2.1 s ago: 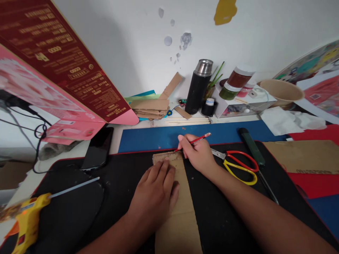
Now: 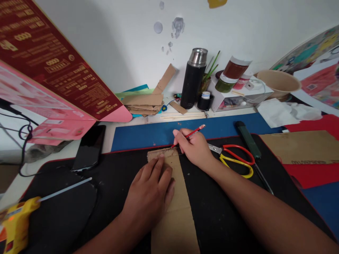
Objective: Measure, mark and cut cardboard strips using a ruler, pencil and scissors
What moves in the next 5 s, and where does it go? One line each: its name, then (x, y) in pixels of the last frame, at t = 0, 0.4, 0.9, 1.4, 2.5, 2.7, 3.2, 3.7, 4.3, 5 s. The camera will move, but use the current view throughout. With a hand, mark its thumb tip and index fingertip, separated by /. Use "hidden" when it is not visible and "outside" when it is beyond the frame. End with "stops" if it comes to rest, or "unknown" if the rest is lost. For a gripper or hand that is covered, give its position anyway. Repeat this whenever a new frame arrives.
red pencil: (188, 136) (187, 138) (186, 139) (186, 139) (184, 141) (184, 142) (182, 145) (180, 148) (192, 135) (194, 132)
clear plastic ruler: (170, 153) (170, 153) (170, 154) (170, 154) (169, 154) (169, 154) (168, 155) (168, 155) (174, 161) (183, 173)
left hand: (171, 178)/(171, 169) (171, 179)/(171, 171) (171, 179)/(170, 171) (171, 179)/(170, 171) (171, 178)/(170, 170) (171, 179)/(170, 170) (171, 178)/(170, 171) (171, 178)/(169, 171) (172, 180)/(173, 172) (170, 196)/(177, 184)
right hand: (173, 131)/(176, 145) (171, 133)/(174, 148) (170, 134)/(174, 150) (169, 135)/(173, 149) (167, 137)/(170, 150) (166, 138)/(170, 151) (163, 143)/(168, 154) (161, 148)/(167, 157) (176, 127)/(175, 139) (180, 124)/(179, 136)

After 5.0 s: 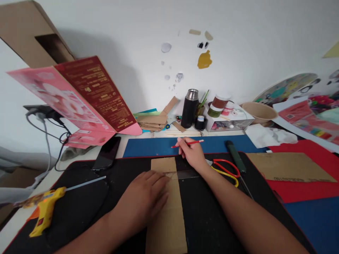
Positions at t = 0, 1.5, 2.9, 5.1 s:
clear plastic ruler: (177, 175) (178, 175) (172, 193) (175, 191)
left hand: (166, 191)/(172, 183) (169, 196)/(172, 179) (161, 201)/(166, 182) unknown
right hand: (177, 137)/(176, 147) (175, 139)/(174, 149) (174, 140)/(174, 149) (171, 143)/(172, 152)

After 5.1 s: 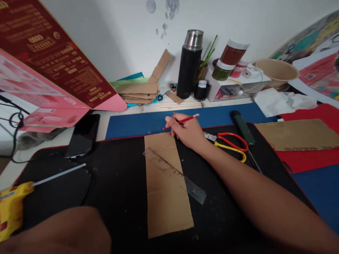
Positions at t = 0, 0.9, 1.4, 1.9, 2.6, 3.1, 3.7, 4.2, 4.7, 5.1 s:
red pencil: (181, 122) (182, 121) (182, 122) (178, 125) (174, 129) stops
clear plastic ruler: (173, 174) (173, 174) (164, 177) (162, 179) (157, 174) (157, 171) stops
right hand: (165, 117)/(168, 130) (167, 117)/(167, 128) (167, 117)/(168, 129) (161, 117)/(163, 132) (157, 122)/(159, 136) (156, 123)/(158, 137) stops

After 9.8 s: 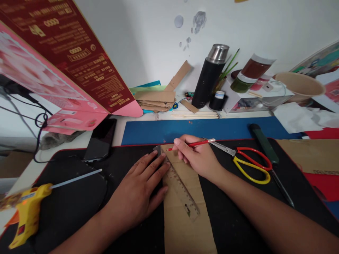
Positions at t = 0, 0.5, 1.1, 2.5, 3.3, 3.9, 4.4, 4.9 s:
red pencil: (192, 145) (191, 145) (186, 149) (180, 150) (184, 151) (188, 153) (191, 155) (192, 156)
right hand: (174, 140)/(175, 152) (174, 141)/(176, 154) (171, 143)/(169, 152) (167, 145)/(170, 156) (170, 145)/(173, 158) (173, 145)/(176, 160) (174, 145)/(179, 163) (174, 146)/(180, 164)

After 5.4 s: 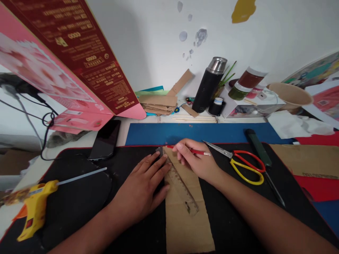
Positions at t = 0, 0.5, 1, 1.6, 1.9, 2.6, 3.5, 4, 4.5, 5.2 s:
red pencil: (189, 150) (185, 151) (184, 151) (195, 142) (195, 141) (201, 137) (198, 141) stops
clear plastic ruler: (177, 181) (177, 182) (176, 183) (176, 186) (177, 197) (187, 193) (172, 191) (169, 183) (171, 187) (173, 178)
narrow rectangular cardboard piece: (184, 195) (184, 195) (184, 195) (184, 195) (184, 196) (191, 189) (192, 191) (192, 191) (192, 191) (197, 189)
left hand: (166, 184)/(172, 165) (166, 183)/(171, 167) (166, 183)/(171, 167) (168, 186)/(173, 170) (172, 192)/(177, 177) (176, 208)/(183, 181) (171, 185)/(176, 169) (168, 178)/(175, 162) (171, 183)/(178, 175) (171, 179)/(178, 165)
right hand: (177, 143)/(175, 153) (174, 146)/(171, 156) (173, 146)/(170, 156) (185, 133)/(179, 142) (186, 132)/(180, 141) (194, 126)/(186, 137) (189, 131)/(182, 141) (187, 131)/(181, 141) (186, 130)/(181, 139) (190, 128)/(182, 139)

